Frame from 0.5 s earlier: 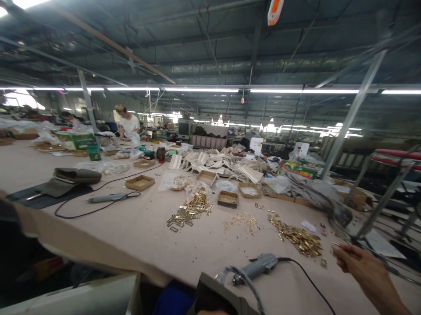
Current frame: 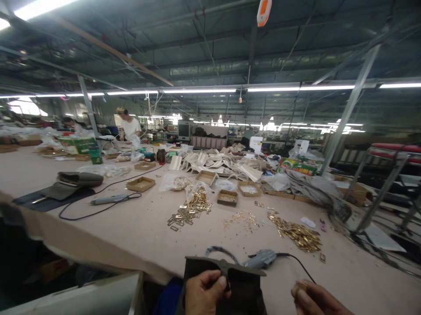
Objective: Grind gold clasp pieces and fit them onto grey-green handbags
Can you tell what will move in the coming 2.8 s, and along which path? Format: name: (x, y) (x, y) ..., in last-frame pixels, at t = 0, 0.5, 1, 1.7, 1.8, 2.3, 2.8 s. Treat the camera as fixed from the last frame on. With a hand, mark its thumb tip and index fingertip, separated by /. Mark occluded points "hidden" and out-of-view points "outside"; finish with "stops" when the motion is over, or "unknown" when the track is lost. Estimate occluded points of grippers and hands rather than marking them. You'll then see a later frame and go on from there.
grey-green handbag: (234, 289) (231, 310) outside outside outside outside outside
gold clasp piece: (312, 249) (290, 264) (261, 284) (252, 286) (252, 287) (250, 290) (245, 295)
left hand: (227, 276)/(227, 279) (243, 283)/(239, 288) (247, 282)/(243, 279) (252, 285)/(247, 283) (252, 285)/(247, 282) (251, 289)/(249, 287) (250, 295)/(250, 292)

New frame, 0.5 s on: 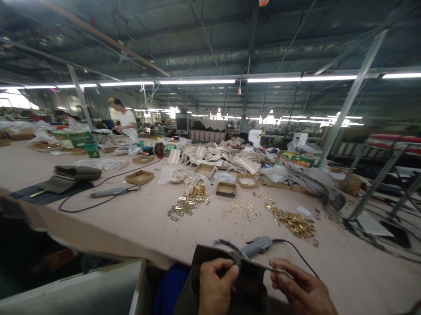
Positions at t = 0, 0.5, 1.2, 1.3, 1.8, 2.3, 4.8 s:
grey-green handbag: (227, 284) (227, 297) (223, 295) (224, 295) (222, 299) (219, 304) (209, 293)
gold clasp piece: (283, 244) (255, 262) (247, 263) (247, 264) (244, 267) (240, 272) hidden
left hand: (239, 262)/(235, 266) (243, 260)/(238, 259) (247, 262)/(242, 262) (247, 263)/(242, 260) (246, 266)/(244, 265) (245, 271)/(245, 269) (238, 284)/(227, 282)

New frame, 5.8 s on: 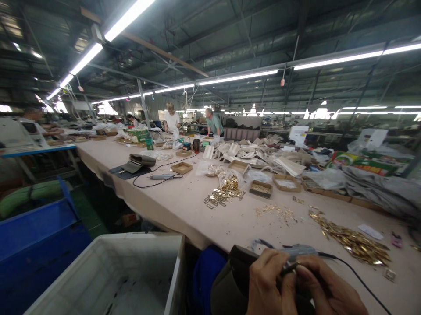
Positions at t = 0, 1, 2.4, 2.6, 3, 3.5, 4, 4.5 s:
grey-green handbag: (240, 284) (264, 290) outside (254, 314) (244, 290) (235, 270) (231, 261) (228, 249)
gold clasp piece: (291, 266) (292, 263) (253, 247) (253, 247) (243, 238) (234, 230) (232, 226) (231, 227)
left hand: (293, 271)/(298, 270) (294, 265)/(297, 267) (256, 248)/(253, 252) (257, 243)/(255, 250) (245, 239)/(243, 240) (234, 229)/(232, 231) (235, 223)/(232, 229) (232, 222)/(233, 229)
right hand: (297, 266)/(294, 265) (303, 249)/(292, 257) (259, 240)/(260, 249) (249, 234)/(255, 248) (239, 225)/(244, 238) (233, 225)/(232, 228) (232, 222)/(231, 226) (228, 219)/(229, 227)

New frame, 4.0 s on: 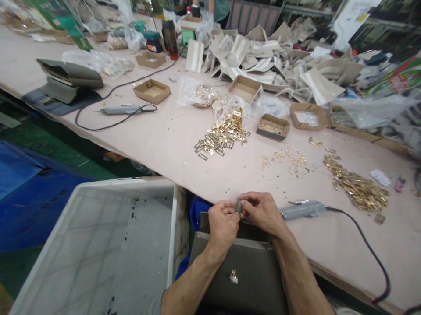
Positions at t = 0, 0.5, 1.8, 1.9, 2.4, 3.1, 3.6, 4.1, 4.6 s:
grey-green handbag: (240, 270) (234, 246) (231, 276) (231, 278) (239, 290) (237, 290) (235, 292) (235, 289) (235, 287)
gold clasp piece: (239, 207) (238, 209) (232, 216) (232, 216) (235, 216) (234, 219) stops
rectangular clasp backing plate: hidden hidden (217, 169) (215, 174) (242, 211) (234, 218) stops
right hand: (239, 203)/(236, 203) (234, 200)/(235, 206) (222, 173)/(220, 174) (220, 177)/(220, 179) (243, 212)/(242, 204) (233, 215)/(235, 210) (234, 215)/(235, 210) (234, 214)/(235, 209) (235, 218)/(232, 210)

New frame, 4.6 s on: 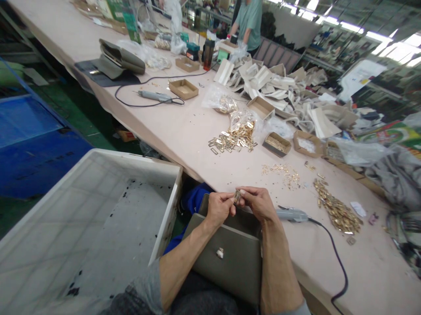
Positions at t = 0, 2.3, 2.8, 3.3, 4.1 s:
grey-green handbag: (227, 246) (234, 253) (238, 247) (248, 236) (247, 233)
gold clasp piece: (237, 197) (241, 196) (243, 196) (247, 194) (246, 193)
rectangular clasp backing plate: (237, 196) (241, 195) (243, 195) (247, 193) (246, 193)
grey corded rotary tool: (291, 214) (303, 218) (329, 198) (314, 183) (307, 180)
left hand: (236, 198)/(241, 197) (242, 199)/(241, 197) (245, 198)/(243, 197) (248, 195)/(244, 194) (248, 194)/(243, 194)
right hand: (239, 192)/(235, 190) (306, 212)/(305, 213) (339, 187)/(335, 190) (325, 171)/(322, 179) (309, 172)/(315, 177)

